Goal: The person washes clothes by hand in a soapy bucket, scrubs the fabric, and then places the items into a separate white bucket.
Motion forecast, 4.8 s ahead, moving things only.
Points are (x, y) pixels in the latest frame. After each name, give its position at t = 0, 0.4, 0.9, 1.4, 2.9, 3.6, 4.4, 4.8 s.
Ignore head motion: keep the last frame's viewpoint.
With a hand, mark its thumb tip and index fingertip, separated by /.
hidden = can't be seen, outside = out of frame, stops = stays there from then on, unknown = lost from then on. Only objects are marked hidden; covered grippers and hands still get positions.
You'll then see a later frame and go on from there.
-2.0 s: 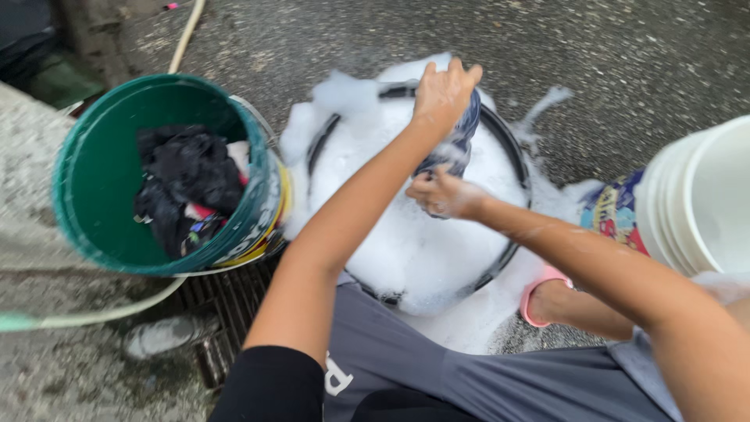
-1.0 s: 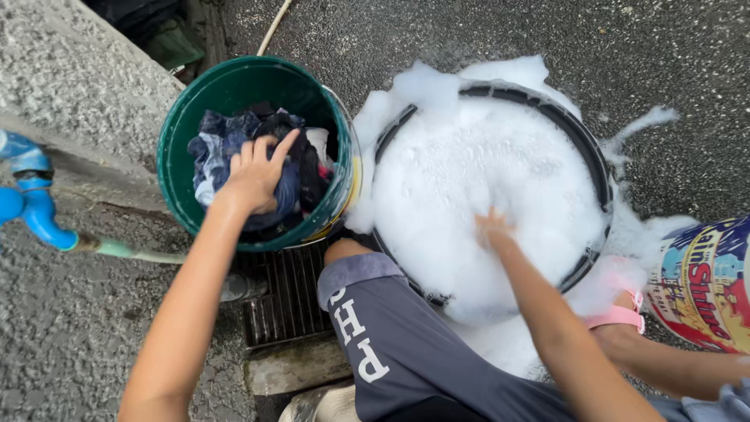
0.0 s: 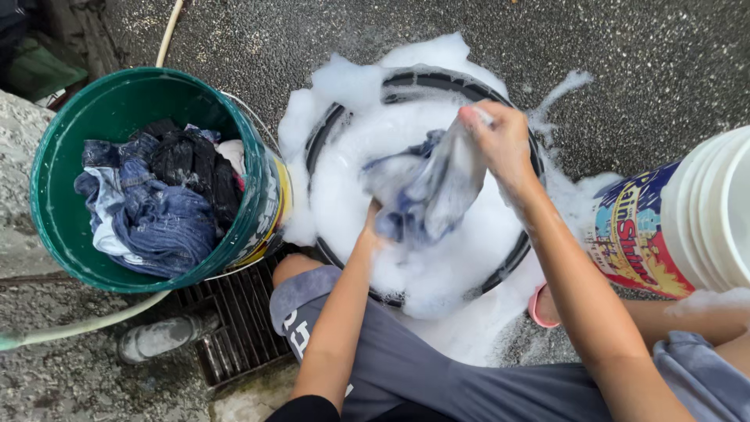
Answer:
blue shorts with white pockets: (424, 185) (419, 172) (420, 136) (391, 205) (429, 171) (415, 174) (412, 171) (406, 157)
left hand: (397, 192)/(406, 192) (408, 178)/(403, 154) (337, 105)/(350, 91) (403, 236)/(396, 236) (365, 164)/(373, 174) (351, 147)/(334, 147) (407, 160)/(409, 165) (361, 166)/(339, 169)
right hand: (466, 116)/(465, 119) (426, 184)/(463, 160) (548, 85)/(537, 95) (409, 199)/(404, 197) (470, 155)/(493, 117) (479, 142)/(475, 132) (412, 153)/(424, 133) (464, 169)/(488, 157)

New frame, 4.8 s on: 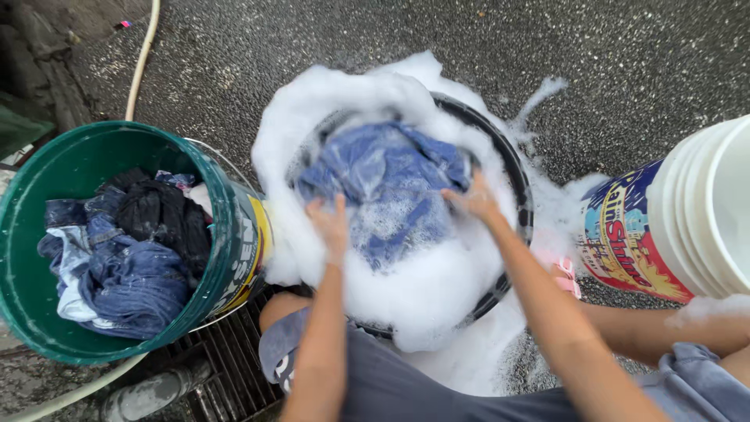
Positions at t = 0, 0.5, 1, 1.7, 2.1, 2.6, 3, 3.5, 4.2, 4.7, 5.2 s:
blue shorts with white pockets: (387, 182) (387, 186) (407, 187) (390, 183) (409, 188) (406, 203) (407, 222) (417, 215) (438, 230) (407, 215) (410, 217)
left hand: (342, 195)/(320, 199) (391, 182)/(392, 184) (363, 224)/(349, 218) (398, 169)/(414, 174) (374, 174)/(376, 179) (414, 193)/(420, 191) (440, 298)/(430, 296) (435, 305)/(428, 301) (355, 229)/(359, 225) (402, 232)/(380, 234) (349, 225)/(341, 223)
right hand: (446, 189)/(470, 173) (372, 215)/(390, 192) (448, 221)/(469, 196) (410, 159)/(408, 162) (447, 157)/(454, 135) (414, 236)/(421, 192) (455, 272)/(451, 258) (464, 273)/(467, 270) (503, 154)/(492, 156) (452, 223)/(447, 199) (473, 170)/(469, 165)

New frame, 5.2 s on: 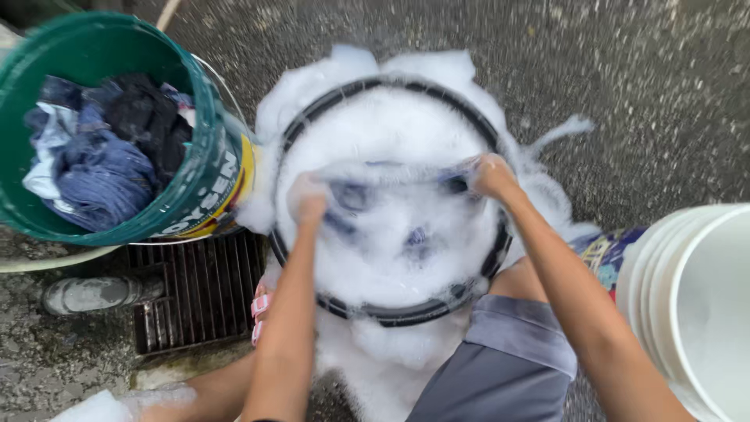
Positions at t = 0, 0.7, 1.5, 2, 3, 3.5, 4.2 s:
blue shorts with white pockets: (396, 202) (391, 178) (390, 190) (389, 197) (401, 160) (411, 173) (382, 162)
left hand: (336, 191)/(329, 186) (361, 183)/(360, 181) (408, 177)/(397, 152) (382, 200)/(374, 204) (375, 214)/(348, 188) (357, 148)/(377, 144) (352, 165)/(345, 183)
right hand: (471, 174)/(469, 169) (436, 203)/(433, 189) (369, 166)/(339, 112) (416, 230)/(438, 195) (440, 155)/(471, 128) (459, 171)/(451, 170) (430, 142)/(449, 118)

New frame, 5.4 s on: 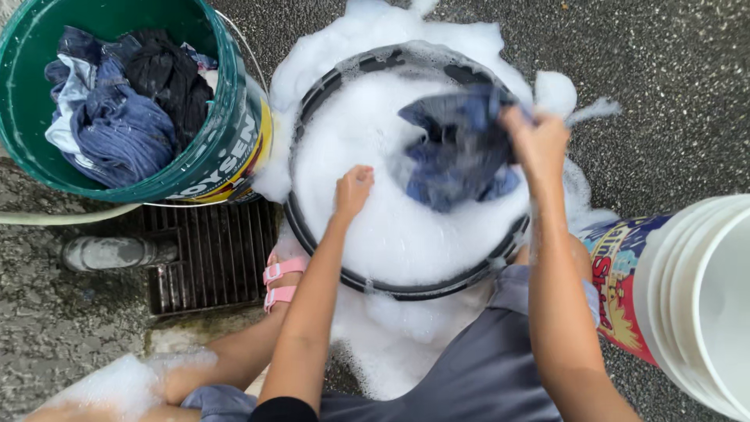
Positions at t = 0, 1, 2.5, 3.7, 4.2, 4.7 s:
blue shorts with white pockets: (461, 147) (451, 176) (411, 128) (399, 137) (450, 121) (452, 135)
left hand: (375, 179)/(373, 171) (358, 177)/(356, 166) (313, 118)/(309, 105) (424, 186)/(362, 157) (414, 63)/(418, 47) (431, 125)/(439, 111)
right hand: (505, 120)/(512, 122) (554, 126)/(554, 118) (509, 87)/(509, 89) (441, 141)/(442, 142) (504, 198)/(486, 202) (528, 127)/(503, 98)

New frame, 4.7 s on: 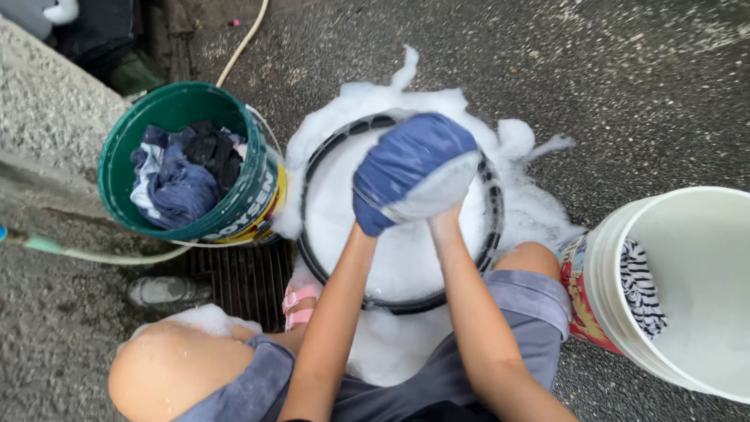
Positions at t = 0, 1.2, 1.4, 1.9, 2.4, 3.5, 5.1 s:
blue shorts with white pockets: (414, 170) (420, 193) (427, 203) (439, 192) (257, 89) (203, 130) (203, 130)
long gray garment: hidden hidden hidden hidden hidden (608, 298) (692, 181)
left hand: (394, 163)/(399, 153) (418, 144)/(429, 137) (424, 152)/(434, 153) (432, 142)/(437, 138) (204, 68)/(184, 40) (515, 202)/(520, 197) (573, 34)/(575, 38)
right hand: (464, 158)/(448, 140) (419, 260)/(380, 240) (413, 274)/(378, 260) (417, 275)/(404, 260) (287, 154)/(289, 150) (605, 283)/(629, 283) (743, 162)/(738, 134)

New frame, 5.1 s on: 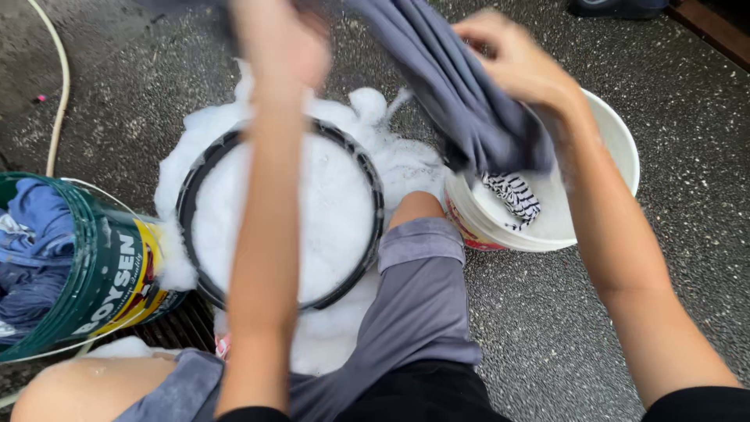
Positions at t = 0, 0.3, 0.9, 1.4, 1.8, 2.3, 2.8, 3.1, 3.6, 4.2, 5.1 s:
long gray garment: (451, 88) (265, 119) (334, 209) (287, 189) (295, 209) (301, 194) (278, 192) (276, 174) (276, 214) (198, 176) (286, 213)
left hand: (308, 2)/(316, 4) (102, 13)/(128, 11) (271, 229)/(270, 233) (312, 239)/(308, 251) (337, 247)/(332, 250) (260, 166)/(253, 155) (295, 183)/(258, 167) (219, 218)/(202, 215) (260, 204)/(282, 193) (66, 188)/(131, 155) (307, 228)/(313, 228)
right hand: (460, 59)/(449, 39) (361, 152)/(360, 138) (412, 162)/(419, 153) (285, 155)/(285, 133) (339, 250)/(345, 239) (331, 179)/(320, 166) (264, 171)/(252, 162) (293, 123)/(279, 105) (258, 220)/(238, 209) (281, 178)/(284, 164) (316, 221)/(305, 194)

